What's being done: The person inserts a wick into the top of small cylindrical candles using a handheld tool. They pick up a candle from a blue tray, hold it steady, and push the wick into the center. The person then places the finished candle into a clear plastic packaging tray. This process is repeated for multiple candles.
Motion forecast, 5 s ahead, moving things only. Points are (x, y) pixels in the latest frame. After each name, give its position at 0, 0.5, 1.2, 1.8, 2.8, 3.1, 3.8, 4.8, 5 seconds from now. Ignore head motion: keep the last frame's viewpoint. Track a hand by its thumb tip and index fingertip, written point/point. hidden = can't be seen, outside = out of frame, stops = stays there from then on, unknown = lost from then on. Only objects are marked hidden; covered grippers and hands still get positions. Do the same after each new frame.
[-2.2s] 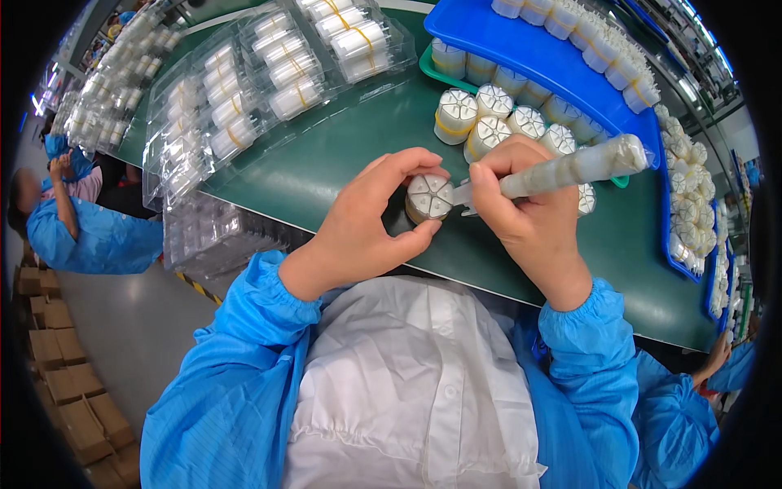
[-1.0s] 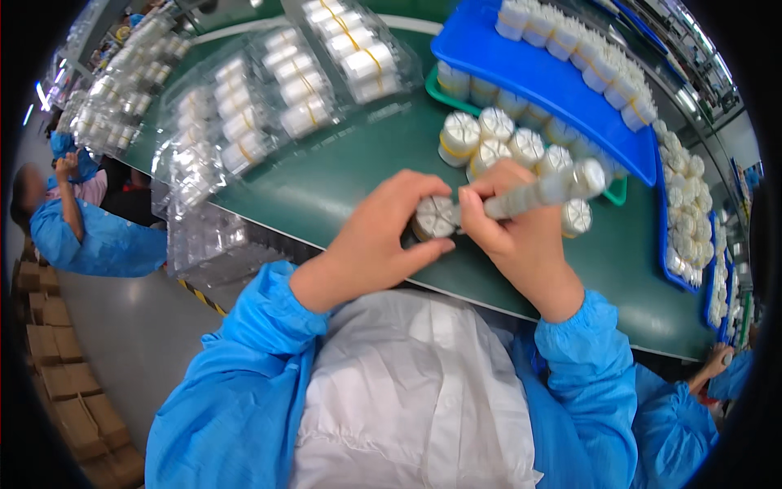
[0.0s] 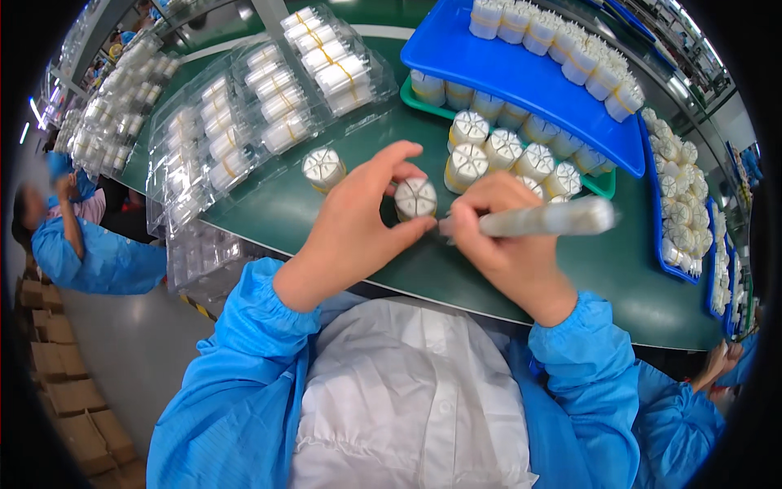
tape-wrapped handheld insertion tool: (535, 220) (527, 200) (526, 202) (526, 210) (529, 207) (545, 227) (501, 244) (474, 263) (463, 268)
white cylindrical candle with yellow band: (324, 171) (324, 171) (324, 171) (324, 171) (324, 171) (324, 171) (272, 137) (267, 96) (266, 87)
white cylindrical candle with yellow band: (415, 200) (420, 231) (420, 234) (420, 231) (421, 231) (414, 240) (320, 157) (267, 64) (267, 116)
left hand: (423, 217)/(417, 143) (428, 259)/(431, 181) (427, 256)/(429, 195) (420, 252)/(428, 192) (429, 257)/(431, 191) (421, 256)/(418, 210) (328, 158)/(308, 123) (281, 71)/(263, 56) (364, 125)/(365, 97)
right hand: (449, 213)/(462, 215) (449, 207)/(462, 211) (448, 208)/(460, 213) (447, 210)/(461, 216) (450, 209)/(463, 213) (454, 211)/(467, 219) (437, 232)/(450, 234) (423, 245)/(445, 245) (418, 250)/(443, 247)

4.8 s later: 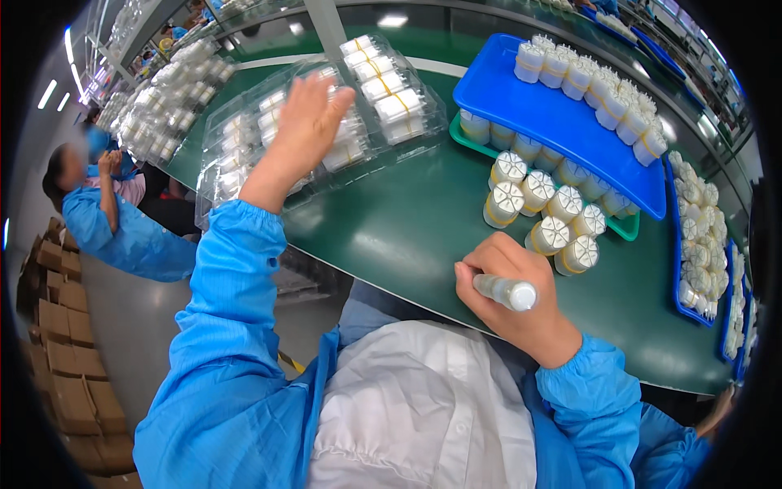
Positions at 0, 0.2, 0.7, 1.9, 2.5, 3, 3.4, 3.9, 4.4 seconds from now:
tape-wrapped handheld insertion tool: (501, 290) (491, 294) (560, 271) (551, 242) (550, 239) (550, 246) (553, 242) (516, 317) (515, 305)
white cylindrical candle with yellow band: (328, 88) (327, 137) stops
white cylindrical candle with yellow band: (503, 204) (503, 204) (471, 212) (458, 253) (457, 254) (456, 253) (457, 252) (385, 178) (387, 181)
left hand: (340, 97)/(323, 79) (414, 157)/(417, 131) (471, 228)/(469, 184) (459, 275)/(468, 225) (452, 268)/(463, 213) (449, 269)/(464, 210) (459, 276)/(465, 216) (397, 191)/(381, 153) (505, 194)/(503, 151)
right hand: (457, 270)/(476, 272) (452, 274)/(475, 274) (484, 249)/(495, 249) (481, 234)/(493, 239) (481, 236)/(494, 241) (479, 239)/(493, 244) (484, 234)/(496, 241) (467, 276)/(478, 279) (463, 274)/(477, 272)

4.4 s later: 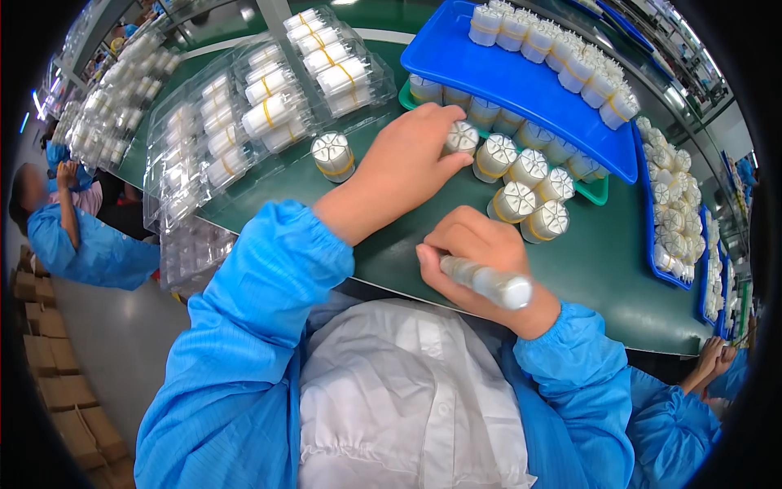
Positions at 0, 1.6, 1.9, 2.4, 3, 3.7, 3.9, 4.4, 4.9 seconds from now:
tape-wrapped handheld insertion tool: (483, 280) (525, 202) (518, 203) (520, 202) (522, 206) (482, 252) (475, 249) (464, 261) (449, 267)
white cylindrical candle with yellow band: (334, 156) (334, 156) (334, 156) (334, 156) (334, 156) (334, 156) (335, 156) (260, 68) (263, 51)
white cylindrical candle with yellow band: (459, 141) (418, 226) (419, 226) (419, 228) (422, 229) (314, 185) (315, 174) hidden hidden
left hand: (462, 161)/(457, 116) (415, 252)/(422, 183) (415, 246)/(424, 181) (413, 251)/(425, 183) (423, 253)/(432, 183) (323, 194)/(304, 136) (338, 173)/(321, 124) (266, 71)/(250, 39) (274, 39)/(261, 32)
right hand: (422, 250)/(437, 247) (448, 201)/(461, 208) (442, 207)/(456, 211) (443, 206)/(458, 211) (446, 204)/(460, 208) (423, 236)/(438, 237) (424, 237)/(438, 238) (421, 244)/(436, 246) (418, 248)/(443, 248)

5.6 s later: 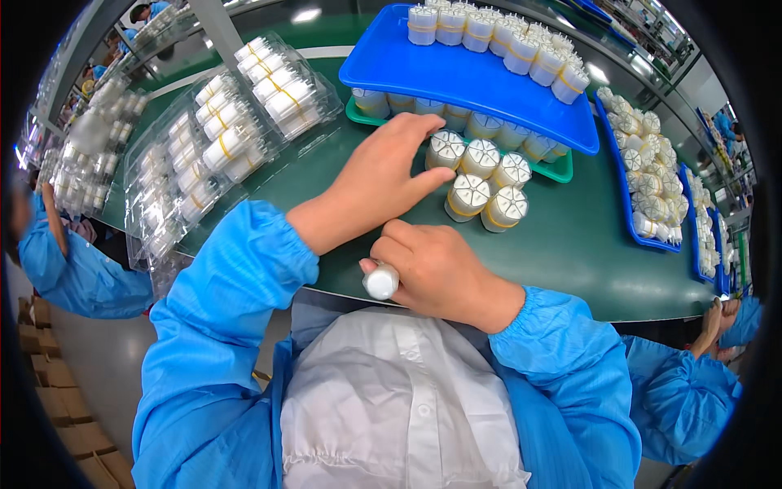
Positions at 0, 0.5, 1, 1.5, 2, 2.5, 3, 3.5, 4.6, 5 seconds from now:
tape-wrapped handheld insertion tool: (381, 280) (492, 199) (456, 177) (462, 182) (462, 188) (469, 184) (471, 189) (465, 226) (503, 239) (486, 176)
white cylindrical candle with yellow band: (444, 153) (355, 223) (366, 235) (362, 235) (360, 234) (360, 232) (359, 230) (360, 231) (308, 188) (308, 188)
white cylindrical candle with yellow band: (467, 197) (467, 197) (467, 197) (467, 197) (467, 197) (467, 197) (467, 197) (467, 197) (394, 217) (382, 237)
left hand: (437, 170)/(440, 127) (362, 238)/(362, 193) (370, 257)/(369, 190) (370, 258)/(358, 190) (368, 254)/(360, 187) (366, 251)/(360, 185) (362, 250)/(361, 185) (362, 240)/(358, 194) (405, 232)/(402, 187) (396, 251)/(396, 206)
right hand: (368, 268)/(390, 264) (397, 209)/(413, 210) (386, 204)/(403, 206) (383, 200)/(399, 204) (387, 201)/(401, 204) (388, 198)/(402, 202) (386, 201)/(401, 204) (384, 216)/(395, 212) (409, 247)/(420, 246) (415, 193)/(428, 201)

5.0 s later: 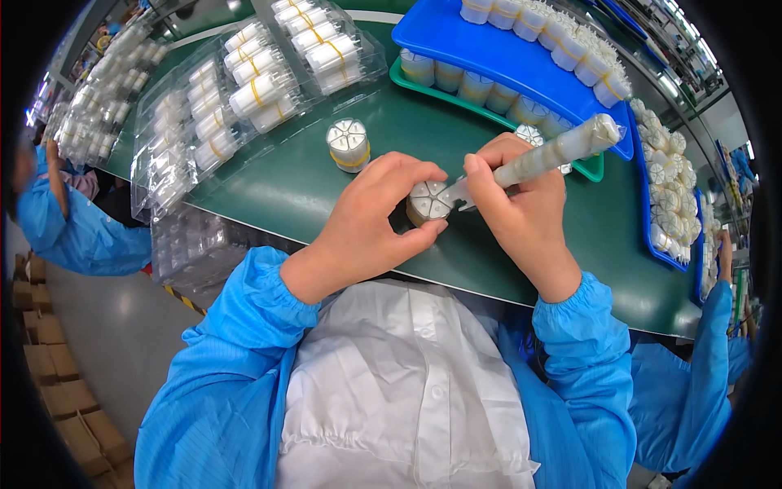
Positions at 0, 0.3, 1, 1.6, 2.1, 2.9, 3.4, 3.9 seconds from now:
tape-wrapped handheld insertion tool: (538, 160) (534, 172) (531, 178) (533, 177) (527, 186) (550, 169) (520, 195) (512, 212)
white cylindrical candle with yellow band: (348, 144) (348, 144) (348, 144) (348, 144) (348, 144) (348, 144) (348, 144) (243, 61)
white cylindrical candle with yellow band: (429, 204) (429, 206) (430, 202) (428, 203) (429, 204) (421, 222) (313, 161) hidden
left hand: (432, 223)/(440, 175) (439, 228)/(441, 176) (424, 220)/(433, 157) (418, 221)/(428, 152) (418, 221)/(431, 152) (413, 220)/(422, 157) (333, 167)/(325, 104) (251, 63)/(232, 41)
right hand: (465, 164)/(475, 175) (458, 173)/(471, 179) (459, 174)/(471, 184) (459, 174)/(471, 181) (453, 179)/(466, 187) (473, 160)/(481, 173) (450, 191)/(465, 199) (448, 206)/(462, 211)

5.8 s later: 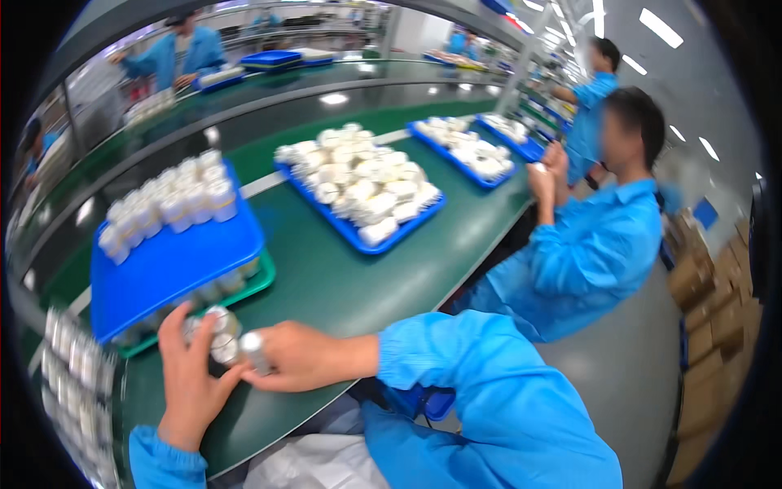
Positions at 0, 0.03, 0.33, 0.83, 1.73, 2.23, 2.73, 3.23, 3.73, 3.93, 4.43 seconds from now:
tape-wrapped handheld insertion tool: (255, 352) (253, 350) (231, 348) (199, 351) (211, 383) (210, 374) (213, 379) (225, 388) (227, 389) (222, 387) (259, 312)
white cylindrical candle with yellow band: (225, 350) (225, 350) (215, 365) (203, 387) (204, 392) (204, 388) (207, 390) (207, 396) (206, 395) (203, 394) (198, 402)
left hand: (246, 367)/(222, 317) (241, 367)/(217, 319) (223, 368)/(209, 333) (207, 406)/(184, 369) (217, 399)/(194, 371) (213, 392)/(195, 365) (219, 399)/(205, 366) (231, 409)/(214, 381) (229, 408)/(209, 378) (221, 408)/(200, 376) (242, 403)/(212, 370)
right hand: (256, 376)/(256, 362) (253, 375)/(253, 360) (249, 374)/(257, 364) (214, 381)/(223, 363) (236, 401)/(239, 382) (230, 396)/(237, 382) (232, 399)/(236, 381) (242, 402)/(234, 386) (242, 401)/(241, 386) (239, 401)/(241, 388) (226, 348)/(227, 343)

